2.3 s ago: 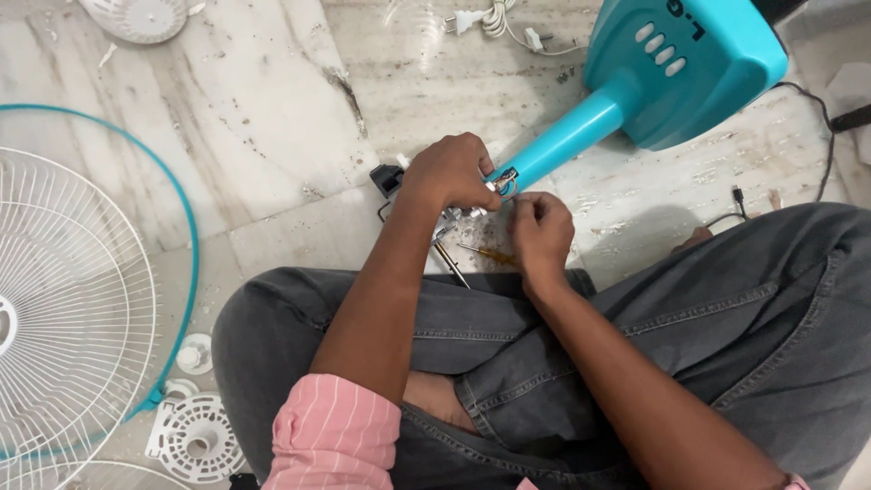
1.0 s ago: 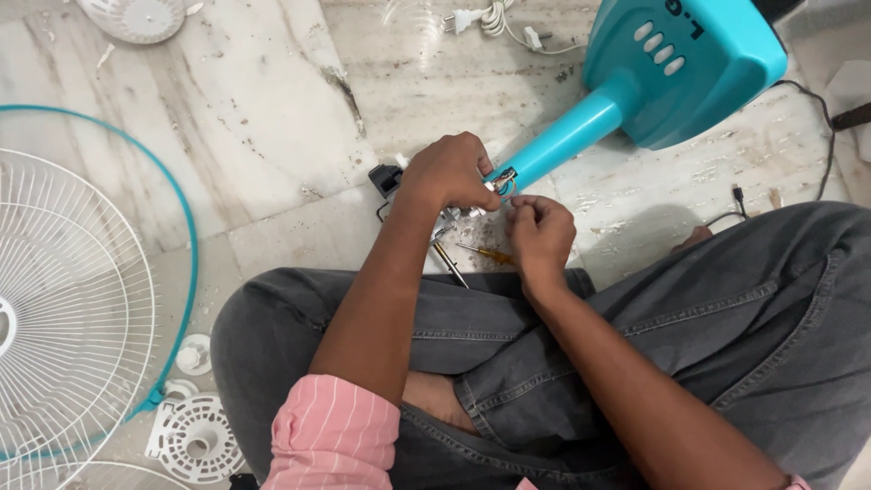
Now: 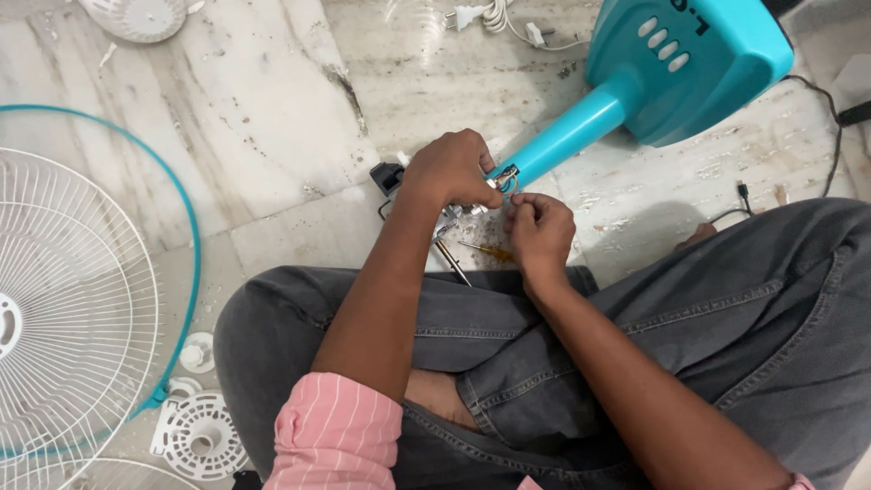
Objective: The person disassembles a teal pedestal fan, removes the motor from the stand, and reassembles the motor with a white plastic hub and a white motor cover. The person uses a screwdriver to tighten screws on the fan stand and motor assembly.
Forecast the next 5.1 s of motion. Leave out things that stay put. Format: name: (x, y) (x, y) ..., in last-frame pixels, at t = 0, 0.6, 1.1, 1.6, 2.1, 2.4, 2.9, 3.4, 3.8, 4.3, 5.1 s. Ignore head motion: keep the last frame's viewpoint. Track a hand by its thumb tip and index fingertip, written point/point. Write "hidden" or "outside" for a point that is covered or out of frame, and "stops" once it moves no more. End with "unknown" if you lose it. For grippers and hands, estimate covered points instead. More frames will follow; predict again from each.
teal fan stand: (646, 83) (648, 83) (646, 82) (642, 84) (644, 83) (645, 82) (645, 86) (643, 80) (640, 81) (643, 83) (657, 102)
yellow screwdriver: (495, 252) (495, 252) (497, 250) (532, 214) (530, 215) (527, 211) (527, 213) (537, 208) (538, 206) (534, 208) (548, 207)
right hand: (526, 203)/(512, 202) (526, 202)/(514, 201) (496, 243)/(498, 238) (531, 218)/(532, 206) (529, 215)/(528, 208) (529, 213)/(527, 208) (531, 219)/(527, 218) (511, 205)/(508, 207) (511, 204)/(511, 210) (511, 205)/(503, 217) (515, 209)/(520, 203)

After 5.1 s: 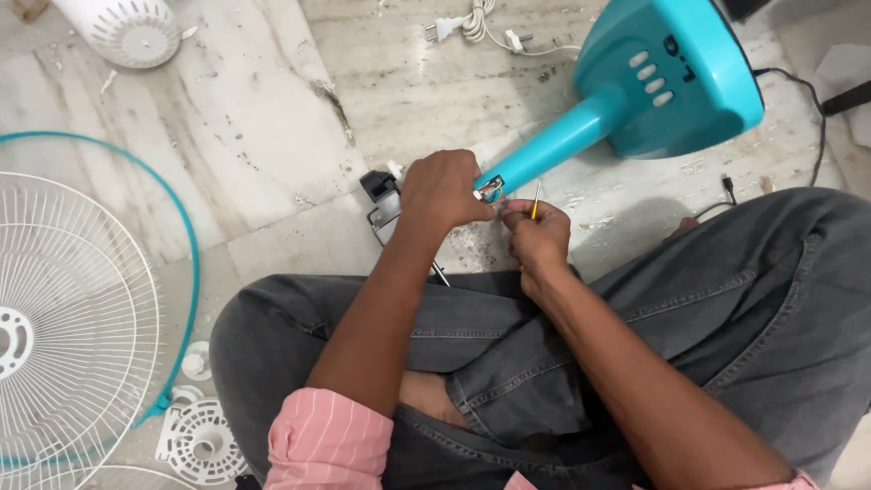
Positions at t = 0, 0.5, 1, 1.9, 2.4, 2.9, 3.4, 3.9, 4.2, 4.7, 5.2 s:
teal fan stand: (627, 103) (622, 93) (619, 87) (620, 105) (620, 102) (619, 95) (647, 109) (659, 96) (649, 98) (644, 95) (635, 99)
fan motor with shaft: (393, 222) (389, 222) (390, 223) (389, 227) (393, 238) (391, 227) (372, 172) (368, 146) (377, 155) (381, 163) (398, 179)
yellow screwdriver: (535, 210) (545, 208) (543, 208) (545, 209) (543, 167) (534, 144) (525, 122) (534, 100) (529, 105) (523, 111) (522, 111)
left hand: (486, 216)/(470, 194) (486, 215)/(469, 184) (487, 219)/(468, 188) (488, 219)/(472, 171) (398, 173)/(372, 146) (410, 232)/(373, 217) (400, 201)/(338, 136) (400, 185)/(336, 127) (408, 197)/(346, 143) (380, 196)/(354, 134) (416, 251)/(383, 133)
right hand: (504, 213)/(509, 207) (501, 204)/(518, 204) (503, 208)/(522, 202) (515, 212)/(522, 205) (514, 181)/(516, 168) (541, 198)/(505, 141) (550, 151)/(529, 122) (547, 126)/(545, 98) (549, 127)/(543, 97) (546, 121)/(541, 103) (546, 135)/(522, 93)

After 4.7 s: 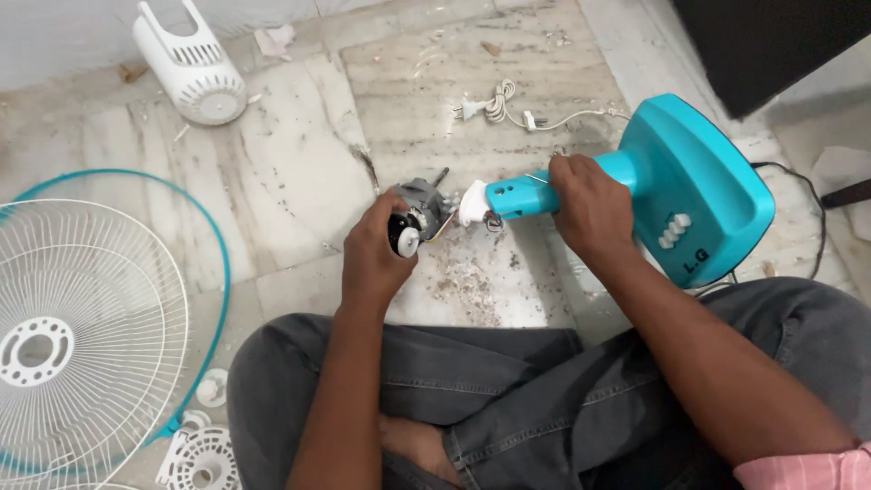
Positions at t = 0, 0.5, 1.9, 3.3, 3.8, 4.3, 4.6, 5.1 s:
teal fan stand: (651, 180) (643, 182) (622, 162) (610, 145) (622, 143) (610, 165) (605, 162) (605, 161)
fan motor with shaft: (418, 215) (431, 230) (398, 229) stops
yellow screwdriver: (544, 182) (543, 183) (531, 186) (480, 144) stops
white wing screw knob: (529, 121) (529, 121) (529, 121) (525, 100) (522, 79) (511, 163) (497, 175) (487, 183)
left hand: (412, 243)/(398, 189) (439, 294)/(422, 190) (474, 223)/(478, 186) (486, 229)/(480, 179) (483, 230)/(484, 169) stops
right hand: (564, 193)/(560, 177) (563, 203)/(544, 168) (538, 210)/(526, 168) (519, 108)/(523, 99) (523, 85)/(518, 69) (518, 167)/(507, 148) (504, 176)/(490, 164) (497, 187)/(484, 171)

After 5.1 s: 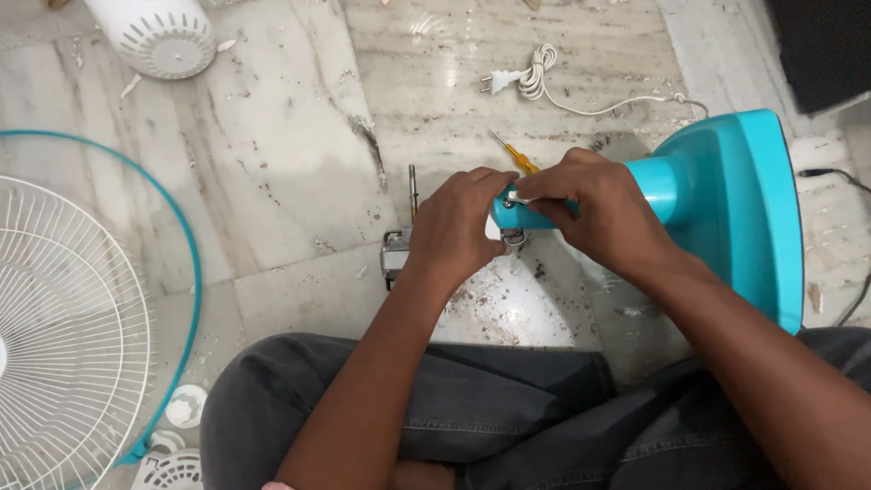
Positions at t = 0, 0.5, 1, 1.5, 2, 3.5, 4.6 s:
left hand: (508, 253)/(514, 181) (507, 253)/(514, 186) (508, 255)/(516, 183) (511, 253)/(517, 171) (509, 254)/(519, 186) (513, 252)/(512, 176) (514, 252)/(514, 161)
right hand: (533, 207)/(519, 187) (537, 217)/(515, 194) (537, 214)/(531, 199) (527, 229)/(525, 187) (523, 220)/(553, 205) (562, 200)/(522, 169) (529, 226)/(521, 206)

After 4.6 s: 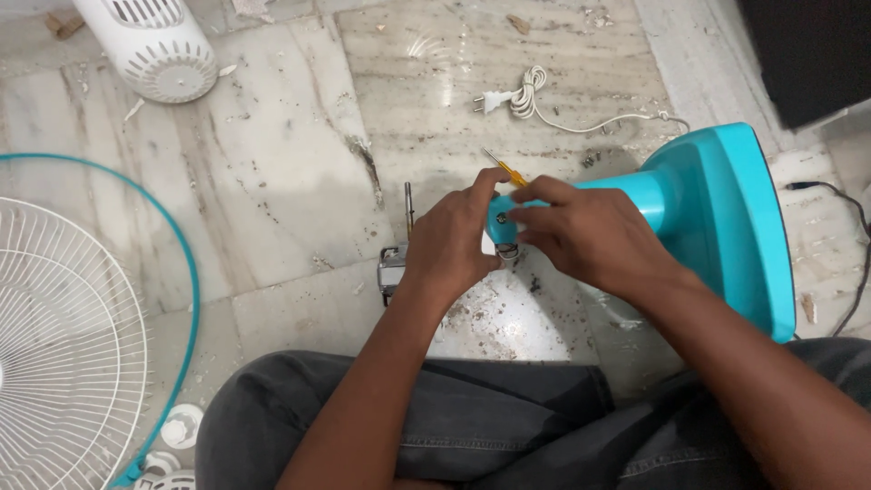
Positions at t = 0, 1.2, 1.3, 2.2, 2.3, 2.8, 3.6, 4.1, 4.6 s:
left hand: (506, 266)/(504, 178) (506, 265)/(507, 176) (504, 264)/(507, 178) (494, 254)/(507, 168) (496, 255)/(507, 168) (492, 249)/(504, 165) (495, 244)/(503, 162) (526, 248)/(498, 196) (504, 209)/(519, 191)
right hand: (519, 240)/(511, 220) (511, 241)/(513, 208) (514, 242)/(524, 215) (518, 225)/(530, 215) (528, 227)/(508, 203) (519, 235)/(511, 197) (508, 229)/(508, 196) (540, 216)/(517, 183) (536, 216)/(515, 172)

